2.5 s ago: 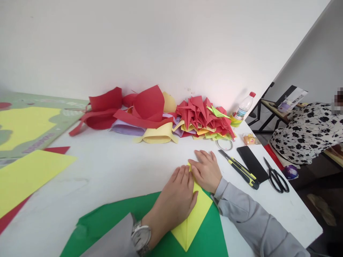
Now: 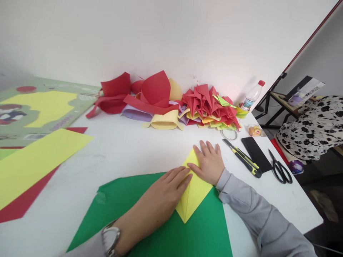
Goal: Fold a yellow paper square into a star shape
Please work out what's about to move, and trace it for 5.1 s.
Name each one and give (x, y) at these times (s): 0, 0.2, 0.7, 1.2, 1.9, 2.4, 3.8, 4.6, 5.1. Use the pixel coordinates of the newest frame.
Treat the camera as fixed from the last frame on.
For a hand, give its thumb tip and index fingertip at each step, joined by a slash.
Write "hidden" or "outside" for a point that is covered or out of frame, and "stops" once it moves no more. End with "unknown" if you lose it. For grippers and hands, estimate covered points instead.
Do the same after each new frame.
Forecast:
left hand: (173, 189)/(192, 179) (186, 192)/(192, 181) (182, 203)/(192, 198) (168, 219)/(189, 221) (167, 227)/(194, 219) (177, 242)/(193, 224) (177, 250)/(193, 235) (173, 219)/(185, 205) (180, 254)/(187, 236)

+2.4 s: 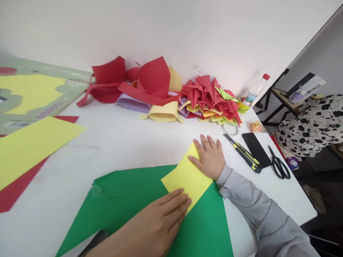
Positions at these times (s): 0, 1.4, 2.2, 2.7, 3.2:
left hand: (177, 235)/(193, 217) (178, 243)/(193, 228) (174, 212)/(185, 198) (181, 246)/(187, 228) unknown

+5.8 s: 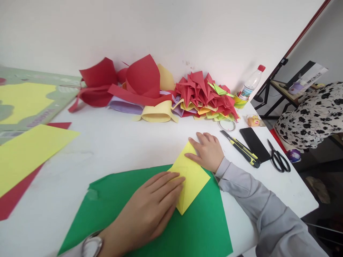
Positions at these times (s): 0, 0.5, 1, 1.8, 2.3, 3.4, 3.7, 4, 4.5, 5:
left hand: (173, 198)/(187, 191) (168, 205)/(190, 196) (182, 197)/(191, 185) (185, 197)/(191, 184) (188, 203)/(194, 187) (185, 207)/(193, 192) (187, 204)/(193, 190) (189, 204)/(192, 185) stops
right hand: (185, 155)/(189, 139) (184, 155)/(189, 139) (185, 156)/(189, 139) (183, 161)/(185, 153) (189, 147)/(187, 143) (176, 174)/(188, 142) (180, 166)/(189, 142) (175, 167)/(188, 142) (181, 152)/(188, 143) (190, 140)/(192, 138)

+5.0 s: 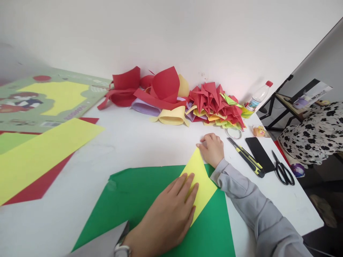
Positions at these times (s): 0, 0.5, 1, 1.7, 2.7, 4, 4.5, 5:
left hand: (195, 206)/(199, 187) (194, 205)/(198, 187) (195, 205)/(199, 187) (194, 205)/(199, 188) (194, 206)/(197, 189) (197, 207)/(200, 187) (196, 201)/(206, 188) (177, 171)/(177, 172)
right hand: (199, 144)/(200, 142) (188, 165)/(196, 142) (196, 149)/(197, 142) (188, 156)/(196, 140) (186, 160)/(196, 140) (186, 158)/(196, 140) (186, 158)/(195, 140) (204, 147)/(203, 141)

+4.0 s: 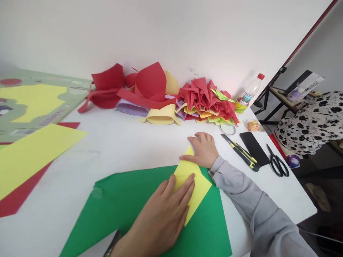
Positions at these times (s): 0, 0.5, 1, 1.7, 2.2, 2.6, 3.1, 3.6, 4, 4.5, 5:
folded yellow paper square: (188, 183) (188, 183) (187, 184) (187, 188) (195, 190) (187, 188) (176, 184) (180, 183) stops
left hand: (191, 206)/(195, 186) (190, 200)/(200, 187) (168, 172)/(169, 173) (163, 173)/(176, 164) (162, 184)/(179, 172) (174, 179)/(177, 168) (166, 215)/(181, 179) (169, 207)/(176, 185) (168, 209)/(175, 185) (169, 204)/(176, 185) (170, 187)/(179, 181)
right hand: (178, 158)/(188, 138) (179, 157)/(188, 139) (196, 145)/(195, 139) (186, 179)/(188, 163) (185, 188)/(188, 159) (195, 175)/(191, 155) (183, 214)/(179, 186) (185, 201)/(185, 191) (189, 212)/(189, 195) (193, 189)/(194, 189) (195, 178)/(197, 175)

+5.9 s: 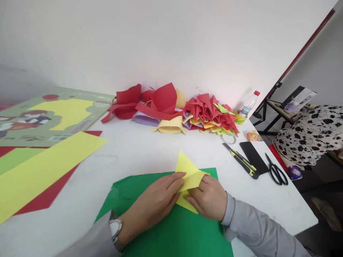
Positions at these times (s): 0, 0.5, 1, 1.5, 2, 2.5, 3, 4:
left hand: (174, 189)/(186, 182) (168, 190)/(186, 173) (169, 190)/(187, 172) (182, 192)/(187, 178) (179, 179)/(187, 174) (182, 180)/(190, 170) (182, 180)/(190, 166) (169, 184)/(183, 174)
right hand: (186, 197)/(187, 194) (181, 205)/(176, 189) (184, 203)/(176, 188) (187, 195)/(187, 194) (183, 197)/(181, 182) (188, 192)/(184, 174) (190, 190)/(189, 166) (188, 191)/(181, 178)

